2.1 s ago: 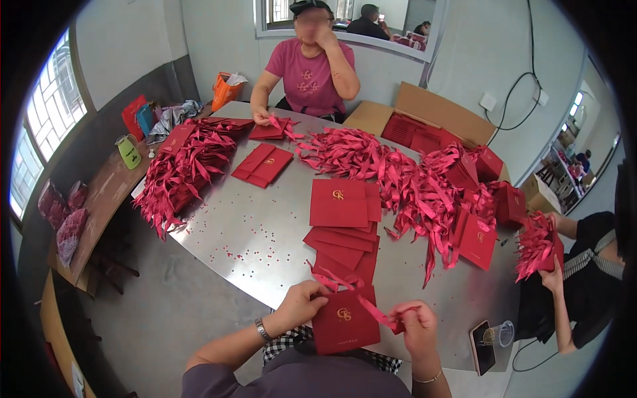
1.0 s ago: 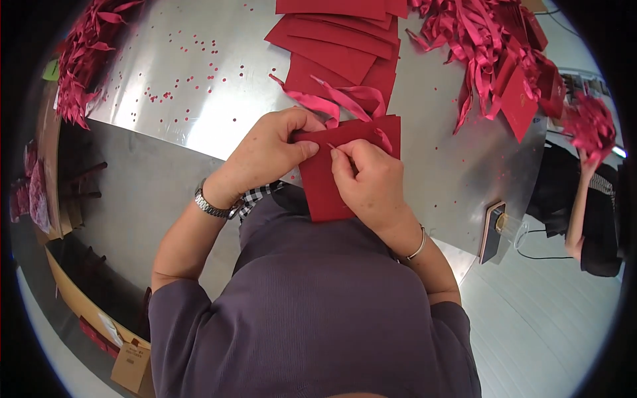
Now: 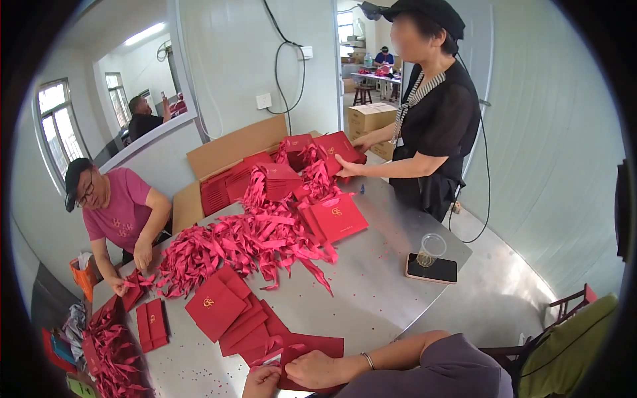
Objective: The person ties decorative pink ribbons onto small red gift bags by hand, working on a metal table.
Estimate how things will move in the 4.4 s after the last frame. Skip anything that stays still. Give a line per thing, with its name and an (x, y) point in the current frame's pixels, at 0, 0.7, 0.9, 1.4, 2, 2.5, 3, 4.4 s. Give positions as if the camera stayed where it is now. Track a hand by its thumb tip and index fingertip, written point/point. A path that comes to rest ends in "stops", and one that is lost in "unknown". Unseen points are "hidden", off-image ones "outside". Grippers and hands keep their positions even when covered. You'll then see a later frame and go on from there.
red gift bag with gold logo: (311, 358) (307, 359) (306, 356) (314, 363) (305, 360) (308, 361) (308, 362) (357, 222)
pink satin ribbon: (295, 348) (291, 352) (290, 350) (300, 357) (310, 373) (269, 365) (282, 362) (350, 198)
left hand: (277, 374)/(281, 371) (276, 383)/(280, 379) (276, 382)/(281, 376) (280, 389)/(281, 381) (276, 378)/(278, 373) (240, 368)/(233, 356) (247, 346)/(248, 345) (278, 372)/(270, 363)
right hand: (293, 374)/(297, 371) (298, 382)/(300, 376) (293, 380)/(299, 375) (311, 385)/(310, 381) (333, 369)/(320, 347) (334, 371)/(318, 344) (335, 372)/(319, 346) (376, 224)/(376, 222)

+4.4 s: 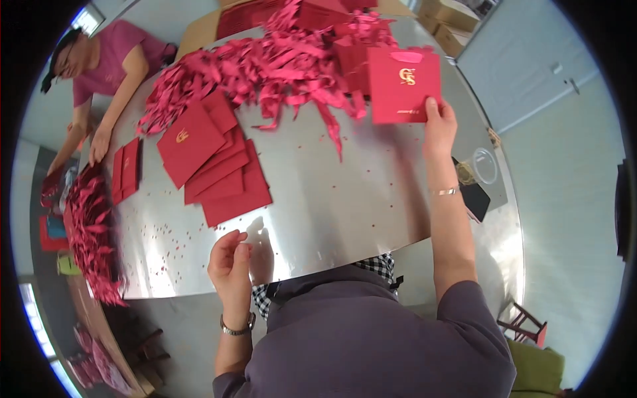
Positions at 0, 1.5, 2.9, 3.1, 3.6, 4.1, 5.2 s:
stack of flat red gift bags: (212, 159) (199, 165) (215, 164) stops
red gift bag with gold logo: hidden hidden (256, 209) (262, 209) (268, 245) (275, 250) (271, 260)
pink satin ribbon: (332, 131) (332, 131) (332, 131) (326, 123) (280, 166) (274, 169) (285, 187)
left hand: (240, 245)/(235, 231) (196, 199)/(179, 189) (240, 208)/(219, 185) (248, 198)/(234, 180) (254, 228)/(249, 214) (260, 231)/(259, 217) (245, 232)/(245, 229)
right hand: (426, 102)/(427, 99) (238, 166)/(243, 135) (337, 158)/(324, 145) (345, 158)/(337, 152) (272, 220)/(275, 215) (266, 221)/(274, 218) (281, 240)/(279, 220)

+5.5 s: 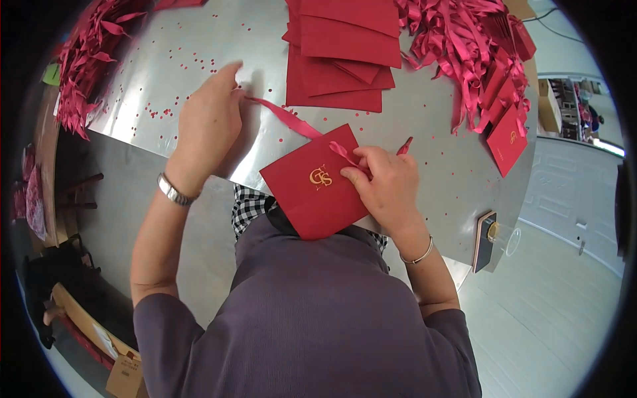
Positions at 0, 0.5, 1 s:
pink satin ribbon: (328, 142) (338, 154) (348, 158)
left hand: (241, 100)/(242, 89) (288, 172)/(287, 162) (284, 171)/(279, 163)
right hand: (345, 172)/(360, 156) (392, 187)/(395, 175) (447, 193)/(456, 183)

